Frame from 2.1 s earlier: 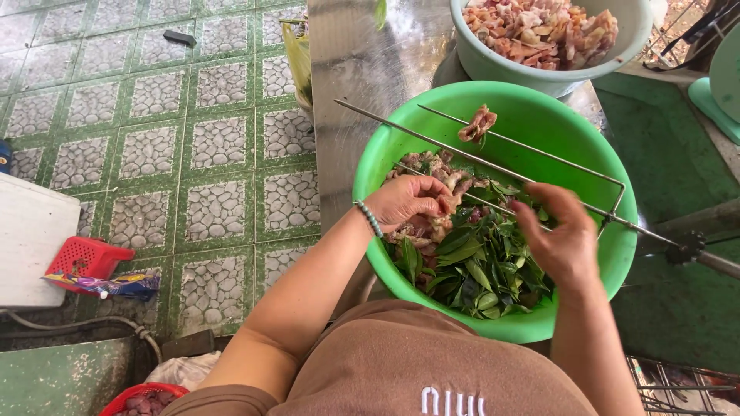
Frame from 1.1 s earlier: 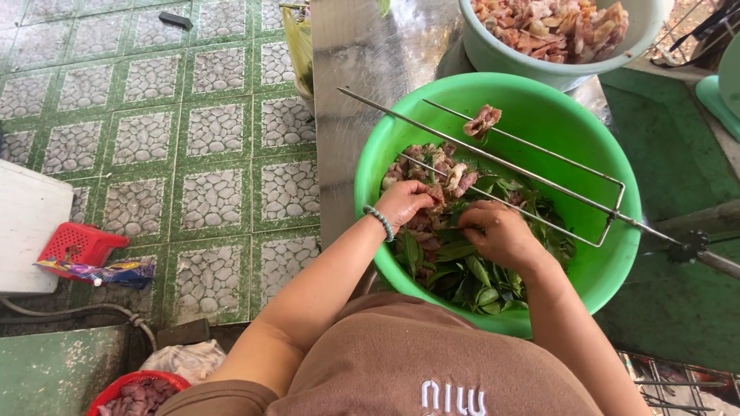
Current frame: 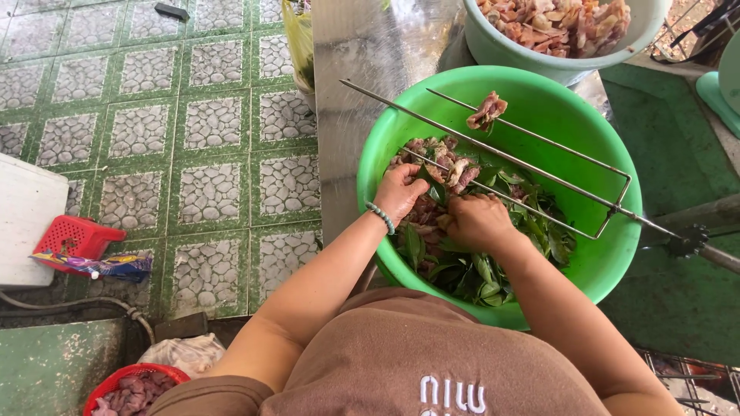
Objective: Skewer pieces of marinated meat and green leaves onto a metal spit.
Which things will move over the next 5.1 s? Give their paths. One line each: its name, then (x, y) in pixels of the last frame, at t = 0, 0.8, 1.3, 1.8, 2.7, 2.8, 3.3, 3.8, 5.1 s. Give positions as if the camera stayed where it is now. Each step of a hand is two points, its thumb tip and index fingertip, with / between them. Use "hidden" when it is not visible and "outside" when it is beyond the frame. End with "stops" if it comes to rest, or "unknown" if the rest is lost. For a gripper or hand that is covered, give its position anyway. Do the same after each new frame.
three-pronged metal spit: (534, 168) (534, 168) (540, 174) (536, 178) (534, 183) (535, 184) (541, 172) (540, 176) (533, 175)
small pale meat and leaf bundle: (430, 177) (437, 183) (424, 170) (393, 143) (421, 155) (451, 167) stops
left hand: (426, 184)/(427, 174) (437, 193)/(441, 183) (422, 175)/(420, 166) (397, 146)/(385, 134) (424, 159)/(419, 149) (445, 168)/(440, 153) (413, 173)/(402, 151) (434, 217)/(438, 208) (439, 189)/(441, 186)
right hand: (445, 222)/(453, 206) (450, 198)/(453, 194) (498, 208)/(504, 185) (521, 204)/(526, 203) (517, 205)/(519, 200) (518, 203)/(519, 200) (523, 206)/(519, 195) (518, 213)/(519, 199) (494, 201)/(481, 192)

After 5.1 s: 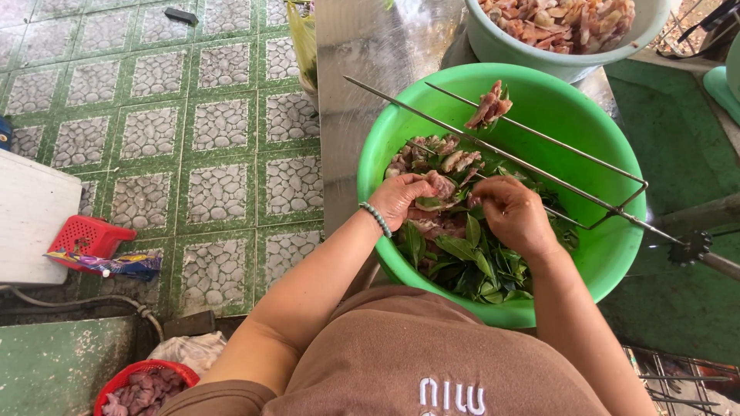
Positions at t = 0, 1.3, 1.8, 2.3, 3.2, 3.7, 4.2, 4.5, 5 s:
folded fatty meat and leaf bundle: (435, 188) (418, 176) (440, 207) (440, 200) (429, 199) (429, 197) (425, 193) (431, 202) (430, 206)
left hand: (433, 189)/(435, 186) (416, 174)/(411, 166) (427, 194)/(431, 183) (427, 205)/(442, 195) (429, 205)/(428, 190) (421, 191)/(431, 183) (414, 188)/(429, 183) (419, 188)/(426, 182) (426, 193)/(430, 190)
right hand: (486, 201)/(474, 191) (418, 237)/(412, 222) (469, 207)/(464, 200) (459, 180)/(454, 174) (437, 199)/(433, 180) (467, 200)/(464, 161) (437, 242)/(440, 233) (463, 219)/(455, 209) (439, 206)/(433, 200)

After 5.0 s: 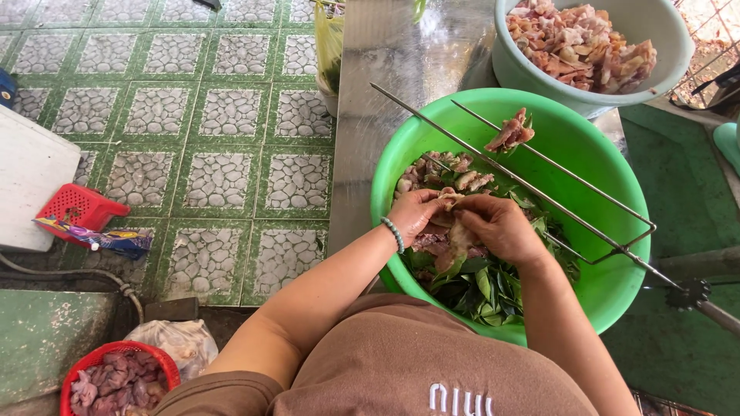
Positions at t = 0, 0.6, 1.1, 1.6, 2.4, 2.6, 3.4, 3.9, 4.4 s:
folded fatty meat and leaf bundle: (451, 214) (448, 205) (443, 200) (457, 211) (450, 198) (451, 202) (451, 203) (436, 116) (445, 121)
left hand: (447, 201)/(450, 198) (443, 202)/(447, 197) (438, 192)/(439, 182) (451, 193)/(470, 196) (444, 200)/(457, 188) (446, 204)/(457, 191) (453, 207)/(452, 193) (440, 101)/(432, 99) (454, 102)/(445, 99)
right hand: (462, 215)/(455, 208) (466, 232)/(470, 213) (466, 240)/(463, 234) (485, 203)/(482, 195) (451, 227)/(441, 214) (453, 224)/(448, 217) (470, 208)/(467, 210) (625, 241)/(638, 238) (635, 243)/(643, 242)

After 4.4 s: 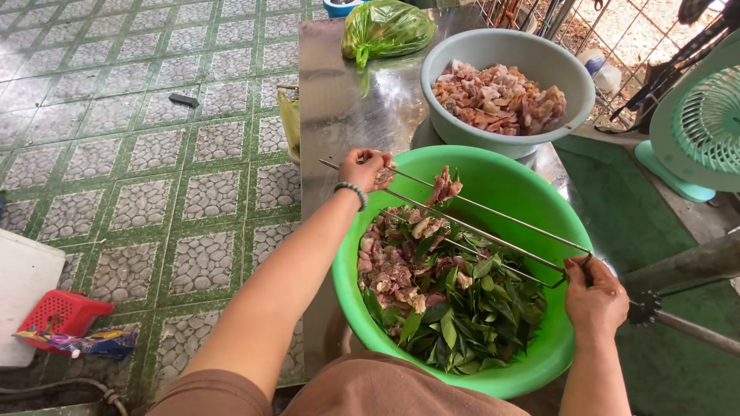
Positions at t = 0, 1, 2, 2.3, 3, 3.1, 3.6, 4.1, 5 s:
three-pronged metal spit: (495, 238) (486, 237) (485, 234) (478, 230) (456, 229) stops
folded fatty meat and leaf bundle: (382, 173) (432, 188) (537, 227) stops
reddish meat and leaf bundle: hidden hidden hidden hidden hidden hidden (422, 276) (417, 252) (400, 255)
pink meat piece with leaf: (444, 187) (455, 189) (560, 227) stops
left hand: (384, 157)/(376, 156) (439, 195)/(430, 186) (455, 219)/(457, 198) (380, 208)/(382, 201) (389, 217)/(390, 208) (396, 223)/(396, 217) (398, 288)/(418, 268) (407, 284)/(419, 272) (384, 244)/(399, 256)
right hand: (569, 265)/(576, 262) (566, 264)/(573, 260) (546, 262)/(563, 245) (544, 261)/(563, 248) (414, 290)/(411, 282) (416, 292)/(408, 283) (429, 287)/(420, 276) (426, 237)/(404, 240) (405, 266)/(400, 255)

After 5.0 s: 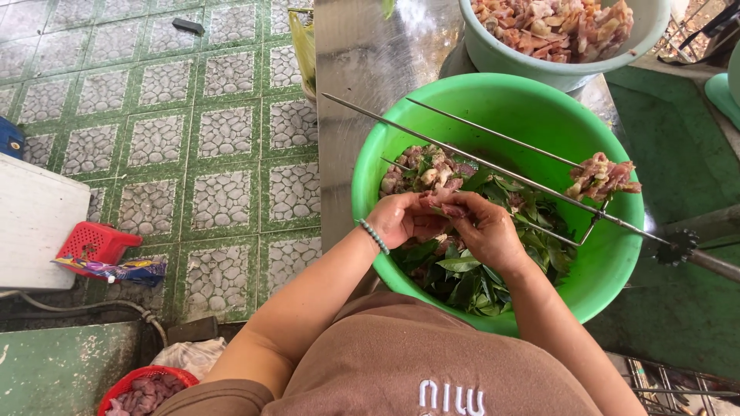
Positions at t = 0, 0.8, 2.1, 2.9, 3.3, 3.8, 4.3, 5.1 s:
reddish meat and leaf bundle: (442, 205) (437, 191) (425, 191) (448, 203) (450, 200) (441, 195) (435, 195) (397, 108)
left hand: (424, 193)/(440, 205) (432, 197)/(434, 186) (422, 190)/(424, 184) (426, 197)/(439, 194) (438, 199)/(446, 200) (434, 199)/(439, 197) (431, 197)/(435, 192) (400, 103)/(389, 100)
right hand: (448, 216)/(443, 204) (451, 207)/(458, 200) (439, 241)/(433, 227) (462, 205)/(465, 208) (458, 200)/(456, 199) (449, 208)/(443, 190) (535, 194)/(526, 183) (602, 211)/(619, 184)

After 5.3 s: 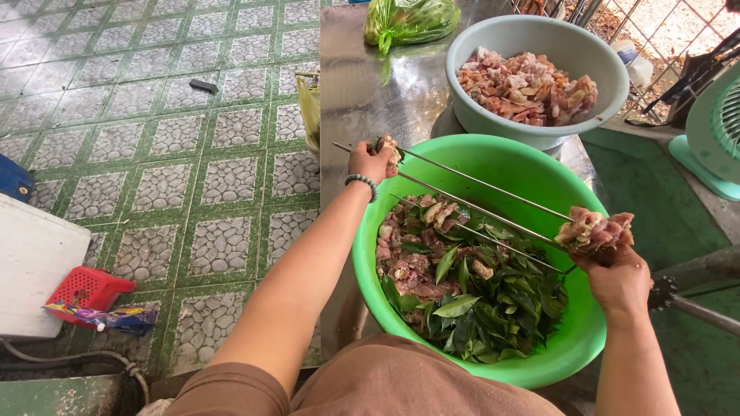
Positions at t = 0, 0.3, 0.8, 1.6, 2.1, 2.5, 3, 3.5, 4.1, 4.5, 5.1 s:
reddish meat and leaf bundle: (387, 153) (394, 147) (400, 152) (548, 217) (543, 210) stops
small pink meat piece: hidden hidden hidden hidden hidden (415, 250) (437, 245) (415, 244) (411, 256) (420, 272) (408, 265)
pale fatty meat slice: hidden hidden hidden hidden (469, 261) (469, 261) (469, 261) (466, 257) (435, 270) (437, 263) (425, 248)
left hand: (389, 148)/(381, 147) (400, 145)/(390, 140) (413, 149)/(399, 149) (523, 253)/(537, 203) (400, 205)/(405, 202) (406, 262)/(414, 253) (436, 251)/(440, 249) (418, 244)/(421, 242) (417, 241)/(431, 244) (425, 272)/(433, 263) (415, 249)/(416, 254)
right hand: (573, 253)/(588, 229) (574, 255)/(585, 232) (574, 258)/(588, 236) (559, 251)/(571, 243) (569, 250)/(585, 240) (568, 253)/(586, 243) (490, 249)/(497, 230) (462, 264)/(466, 253) (449, 265)/(443, 255) (442, 251)/(439, 239) (433, 261)/(435, 238)

